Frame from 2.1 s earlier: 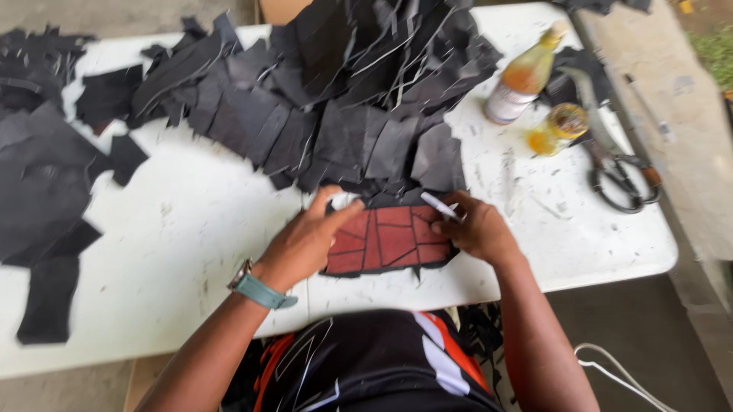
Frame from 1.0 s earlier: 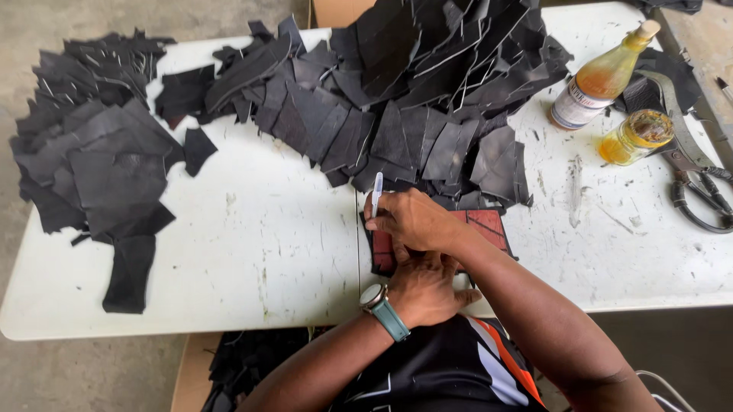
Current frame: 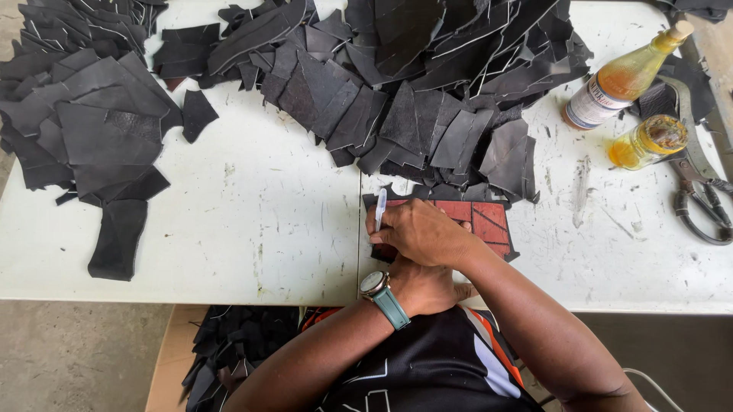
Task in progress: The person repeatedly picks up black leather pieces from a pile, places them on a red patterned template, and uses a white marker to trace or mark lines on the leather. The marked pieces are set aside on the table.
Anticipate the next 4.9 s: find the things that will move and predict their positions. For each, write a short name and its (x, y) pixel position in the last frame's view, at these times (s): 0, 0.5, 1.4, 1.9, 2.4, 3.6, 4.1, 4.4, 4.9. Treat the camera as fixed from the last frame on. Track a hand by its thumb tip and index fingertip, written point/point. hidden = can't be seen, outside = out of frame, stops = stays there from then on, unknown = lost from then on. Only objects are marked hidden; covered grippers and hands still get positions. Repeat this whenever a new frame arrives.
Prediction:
white marker pen: (379, 212) (379, 208) (385, 170) (376, 204) (390, 170) (514, 160) (549, 172) (494, 165) (389, 148)
left hand: (476, 291)/(458, 236) (473, 294)/(448, 249) (478, 290)/(459, 232) (472, 292)/(456, 244) (477, 289)/(461, 229) (468, 264)/(478, 224) (479, 255)/(484, 219) (476, 254)/(481, 221) (464, 249)/(476, 223)
right hand: (373, 239)/(379, 233) (371, 238)/(383, 232) (374, 200)/(378, 192) (372, 239)/(381, 230) (379, 201)/(382, 195) (483, 190)/(484, 188) (524, 198)/(522, 196) (488, 193)/(491, 188) (382, 184)/(384, 180)

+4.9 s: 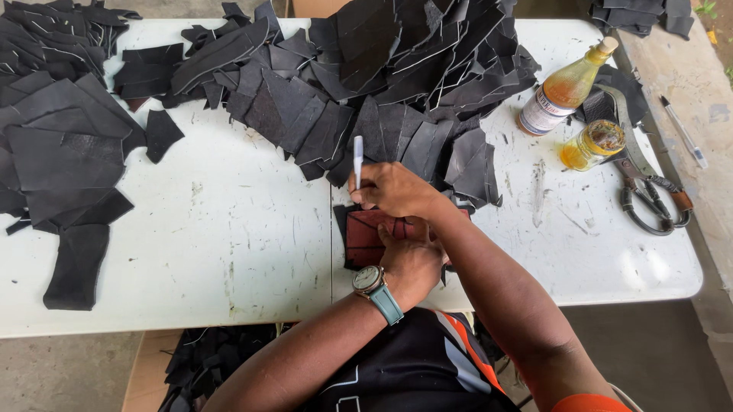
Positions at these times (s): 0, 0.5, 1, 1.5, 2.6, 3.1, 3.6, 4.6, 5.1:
white marker pen: (357, 165) (371, 164) (384, 166) (503, 173) (378, 162) (376, 164) (422, 171) (483, 172) (353, 169)
left hand: (434, 257)/(443, 232) (438, 260)/(445, 239) (443, 259)/(444, 233) (446, 259)/(448, 227) (438, 261)/(449, 239) (440, 260)/(450, 240) (449, 261)/(451, 228) (462, 259)/(459, 224) (453, 256)/(456, 236)
right hand: (353, 199)/(354, 195) (356, 198)/(358, 196) (371, 196)/(372, 191) (487, 200)/(486, 201) (360, 196)/(361, 193) (360, 199)/(361, 197) (405, 199)/(406, 195) (472, 203)/(472, 196) (354, 199)/(356, 194)

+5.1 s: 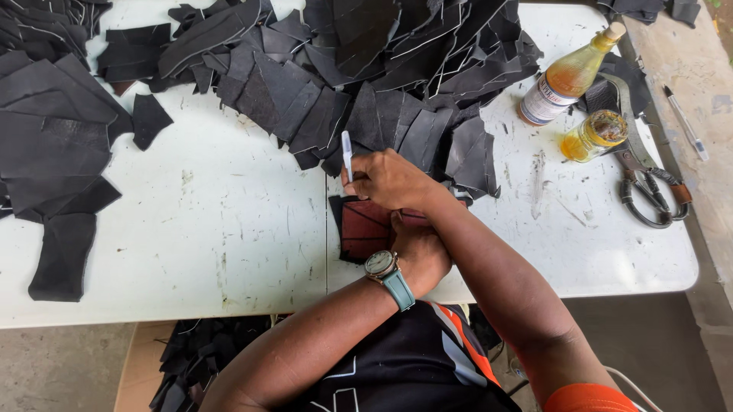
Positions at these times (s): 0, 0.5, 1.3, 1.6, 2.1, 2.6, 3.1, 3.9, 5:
white marker pen: (347, 158) (350, 156) (501, 170) (502, 189) (504, 181) (508, 213) (508, 178) (510, 217) (493, 225)
left hand: (450, 248)/(453, 227) (447, 253)/(448, 234) (459, 254)/(459, 216) stops
right hand: (348, 190)/(350, 184) (346, 190)/(348, 187) (482, 196)/(481, 195) (484, 204)/(485, 198) (483, 199)/(487, 193) (492, 233)/(492, 225) (481, 197)/(484, 197) (491, 239)/(494, 235) (483, 243)/(485, 242)

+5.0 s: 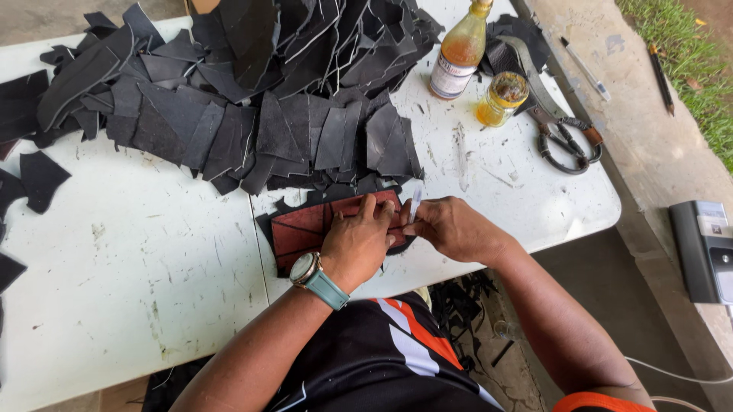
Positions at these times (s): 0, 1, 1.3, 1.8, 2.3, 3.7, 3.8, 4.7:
white marker pen: (413, 207) (408, 159) (437, 204) (424, 211) (424, 211) (406, 224) (409, 224) (361, 253)
left hand: (391, 240)/(385, 204) (394, 240)/(387, 204) (392, 240)/(387, 204) (393, 239)/(387, 207) (389, 239)/(385, 210) (365, 245)/(372, 224) (353, 240)/(380, 222) (342, 253)/(375, 228)
right hand: (408, 227)/(410, 226) (399, 187)/(403, 183) (417, 233)/(418, 226) (405, 235)/(408, 229) (401, 239)/(402, 232) (387, 247)/(390, 240) (381, 253)/(384, 246) (341, 273)/(340, 266)

